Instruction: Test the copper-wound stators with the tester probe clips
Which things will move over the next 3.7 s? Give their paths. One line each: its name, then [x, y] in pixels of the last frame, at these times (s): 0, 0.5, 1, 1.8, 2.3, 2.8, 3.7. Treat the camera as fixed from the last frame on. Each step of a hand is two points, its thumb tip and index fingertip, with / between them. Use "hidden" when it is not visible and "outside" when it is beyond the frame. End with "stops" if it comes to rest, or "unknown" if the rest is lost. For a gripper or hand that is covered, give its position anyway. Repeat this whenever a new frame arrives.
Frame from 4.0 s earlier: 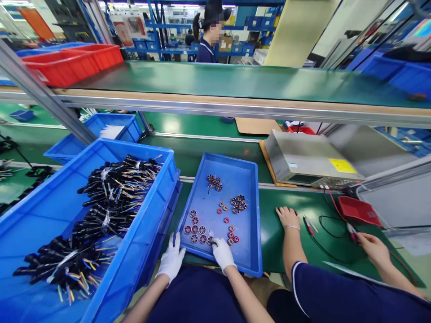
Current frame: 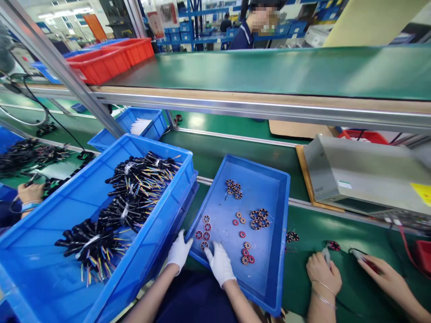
red copper-wound stator: [207, 227] [207, 227] [207, 227] [195, 239] [197, 242] [238, 259] hidden
red copper-wound stator: [206, 236] [206, 236] [206, 236] hidden hidden [229, 256] hidden
red copper-wound stator: [199, 235] [199, 235] [189, 248] [187, 241] [188, 241] [189, 242] [199, 235]
left hand: [190, 239]/[184, 230] [181, 249]/[178, 241] [185, 247]/[188, 244] [187, 253]/[190, 240] [187, 253]/[190, 239] [185, 251]/[189, 240] [198, 238]/[200, 234]
right hand: [330, 258]/[322, 263] [328, 259]/[323, 253] [329, 258]/[320, 255] [330, 262]/[319, 255] [287, 251]/[282, 247] [322, 252]/[313, 253] [330, 260]/[322, 256]

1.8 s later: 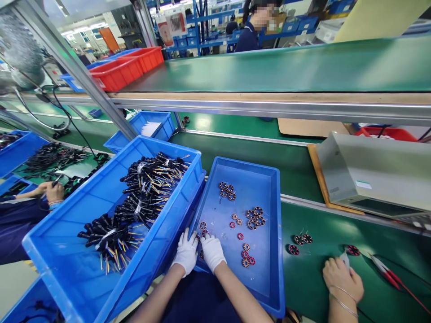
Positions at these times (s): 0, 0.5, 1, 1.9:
red copper-wound stator: [205, 234] [207, 237] [248, 253] hidden
red copper-wound stator: [197, 239] [197, 238] [198, 239] [208, 233]
left hand: [196, 251]/[198, 239] [196, 251]/[198, 238] [194, 249]/[198, 239] [206, 237]/[209, 234]
right hand: [349, 268]/[336, 259] [300, 253]/[294, 249] [338, 257]/[328, 257] [348, 266]/[339, 261]

